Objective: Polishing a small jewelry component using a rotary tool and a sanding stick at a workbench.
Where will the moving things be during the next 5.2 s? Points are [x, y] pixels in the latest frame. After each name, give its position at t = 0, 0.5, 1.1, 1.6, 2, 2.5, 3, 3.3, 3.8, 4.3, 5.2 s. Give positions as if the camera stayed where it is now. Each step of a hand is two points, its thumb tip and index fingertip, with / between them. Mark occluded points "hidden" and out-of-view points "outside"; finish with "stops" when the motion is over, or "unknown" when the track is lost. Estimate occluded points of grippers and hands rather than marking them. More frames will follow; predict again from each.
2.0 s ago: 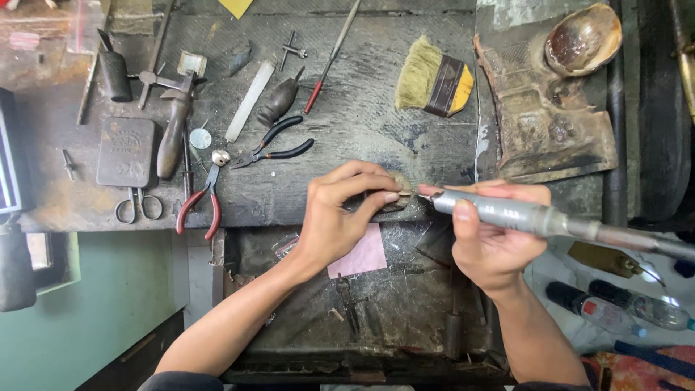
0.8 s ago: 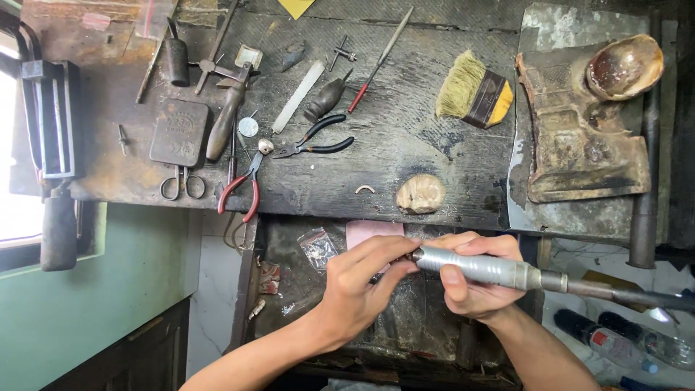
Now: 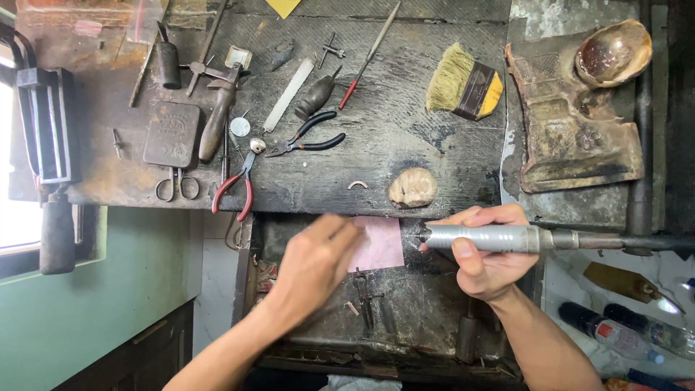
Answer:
silver rotary tool handpiece: [486, 238] [472, 250] [471, 253] [477, 252] [476, 253] [468, 258] [464, 257] [472, 253] [472, 249] stops
small curved jewelry piece: [357, 184] [414, 215] [422, 222] [422, 222] [420, 224] [418, 227] [413, 228] [416, 219] [417, 219] [418, 221] [411, 224]
left hand: [359, 241]/[357, 240] [405, 215]/[412, 195] [413, 216]/[412, 208] [407, 217]/[414, 208] [413, 228]/[419, 213] [413, 219]/[415, 213] [407, 221]/[411, 216] [408, 222]/[416, 209] [391, 211]/[405, 200] [411, 224]/[415, 215] [405, 226]/[403, 213]
right hand: [452, 238]/[471, 226] [426, 233]/[450, 236] [419, 226]/[443, 238] [422, 227]/[447, 237] [421, 227]/[449, 238] [414, 226]/[435, 242] [410, 226]/[433, 244] [417, 220]/[438, 235] stops

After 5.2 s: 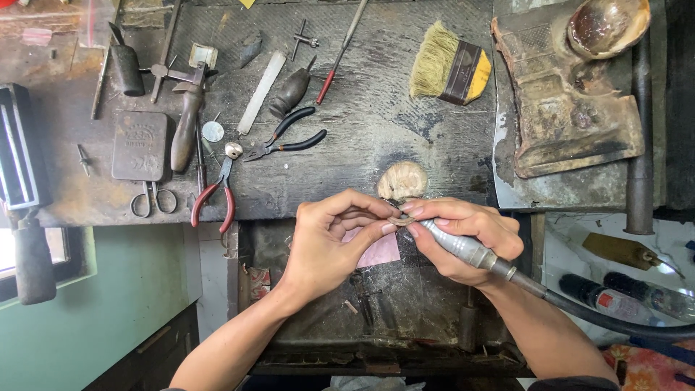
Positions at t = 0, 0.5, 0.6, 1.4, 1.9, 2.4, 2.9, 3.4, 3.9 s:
silver rotary tool handpiece: [460, 247] [458, 243] [461, 244] [427, 255] [403, 282] [394, 265] [397, 243] [403, 244] [409, 233]
small curved jewelry piece: [400, 222] [358, 211] [337, 200] [320, 195] stops
metal chuck key: [302, 39] [302, 39] [302, 39] [302, 39] [302, 39] [303, 45] [304, 52] [316, 53] [374, 256]
left hand: [392, 227]/[390, 213] [365, 213]/[366, 205] [339, 207]/[340, 195] [374, 298]/[367, 243] [354, 285]/[354, 284] [345, 270]/[337, 271] [357, 256]/[354, 240] [362, 250]/[361, 238] [363, 243]/[366, 233]
right hand: [403, 223]/[428, 231] [404, 222]/[432, 227] [407, 224]/[434, 229] [401, 258]/[411, 242] [405, 390]/[387, 390] [295, 46]/[290, 1] [320, 59]/[307, 47] [315, 63]/[308, 58] [381, 268]/[387, 262]

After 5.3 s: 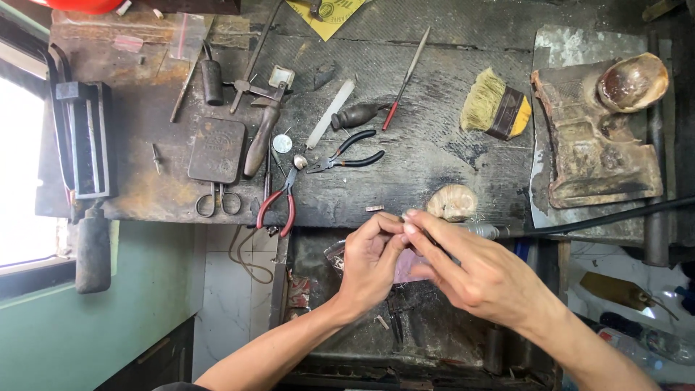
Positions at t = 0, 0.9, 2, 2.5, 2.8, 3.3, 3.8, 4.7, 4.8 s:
silver rotary tool handpiece: [472, 231] [454, 267] [452, 254] [484, 263] [474, 275] [472, 274] [461, 279] stops
metal chuck key: hidden [445, 255] [428, 250] hidden hidden hidden hidden hidden hidden
hinged metal tin: [217, 150] [217, 150] [217, 150] [217, 150] [217, 150] [204, 138] [329, 208] [324, 187] [324, 187]
left hand: [408, 233]/[404, 237] [405, 257]/[405, 260] [397, 248]/[397, 248] [266, 191]/[255, 178] [154, 136]/[189, 126] [216, 174]/[240, 137] [326, 246]/[344, 235] [280, 105]/[291, 81] [272, 127]/[290, 120]
right hand: [417, 264]/[411, 227] [437, 274]/[415, 255] [440, 274]/[421, 259] [472, 260]/[468, 248] [460, 269]/[459, 262] [458, 270]/[458, 265] [443, 276]/[444, 268] [444, 270]/[445, 264] [443, 269]/[445, 263]

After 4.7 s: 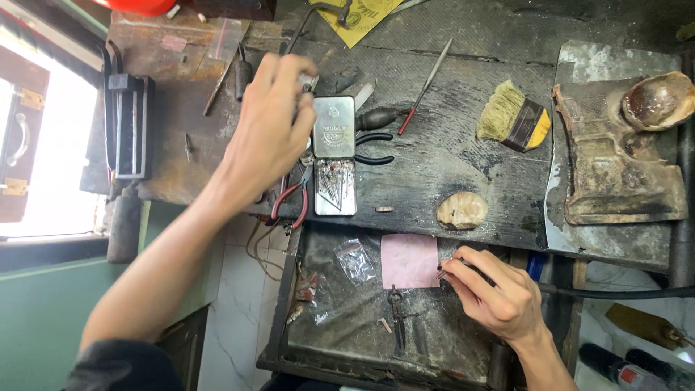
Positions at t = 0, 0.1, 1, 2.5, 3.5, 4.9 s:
hinged metal tin: [335, 179] [335, 179] [335, 179] [332, 190] [216, 137] [216, 137]
jeweler's saw with wooden handle: [295, 38] [295, 38] [295, 38] [295, 38] [296, 115] [258, 94]
left hand: [301, 99]/[312, 78] [291, 118]/[308, 114] [315, 119]/[318, 89] [349, 222]/[342, 148] [304, 167]/[303, 152] [349, 87]/[344, 80]

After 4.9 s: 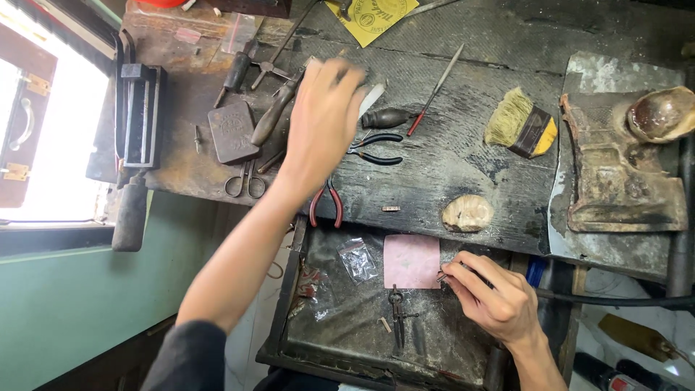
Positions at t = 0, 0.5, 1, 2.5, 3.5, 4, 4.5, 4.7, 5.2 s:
silver rotary tool handpiece: [465, 280] [467, 282] [467, 282] [464, 282] [467, 282] [487, 270] [490, 272] [498, 271] [498, 273]
metal chuck key: hidden hidden hidden hidden hidden [468, 263] [474, 264] [483, 266] [487, 266]
dark bulb-handled graver: [384, 117] [384, 117] [389, 117] [385, 60] stops
left hand: [364, 87]/[360, 79] [373, 12]/[359, 9] [384, 141]/[379, 112] [295, 126]/[294, 115] [334, 214]/[349, 210] [421, 247]/[423, 233] [431, 252]/[433, 231] [425, 245]/[428, 229] [426, 246]/[428, 240]
right hand: [449, 269]/[450, 270] [451, 273]/[453, 272] [452, 271]/[453, 270] [449, 274]/[450, 271] [455, 273]/[454, 271] [474, 252]/[475, 246] [478, 262]/[481, 248] [484, 261]/[489, 247] [486, 256]/[496, 244]

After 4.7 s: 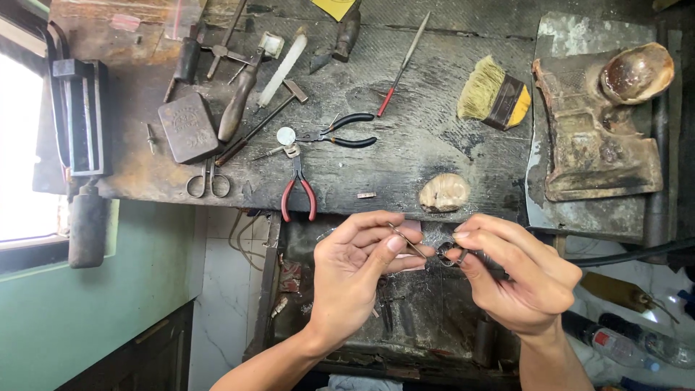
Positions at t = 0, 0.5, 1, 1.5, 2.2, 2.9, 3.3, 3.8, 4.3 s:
silver rotary tool handpiece: [476, 261] [477, 262] [463, 241] [467, 221] [460, 215] [456, 216] [444, 209] stops
metal chuck key: [460, 256] [465, 256] [457, 232] [448, 206] hidden hidden [443, 209] stops
thin metal rotary bit: [408, 242] [411, 242] [411, 236] [407, 223] [402, 214] stops
left hand: [399, 240]/[402, 221] [401, 240]/[403, 233] [396, 236]/[394, 235] [388, 225]/[385, 225] [385, 214]/[379, 217] [382, 211]/[375, 221] [391, 216]/[378, 223] stops
right hand: [461, 252]/[465, 236] [463, 245]/[473, 232] [438, 287]/[456, 241] [429, 250]/[441, 217] [441, 223]/[435, 210] [447, 221]/[433, 198] [426, 242]/[434, 223] [470, 224]/[433, 211] [456, 228]/[432, 223]

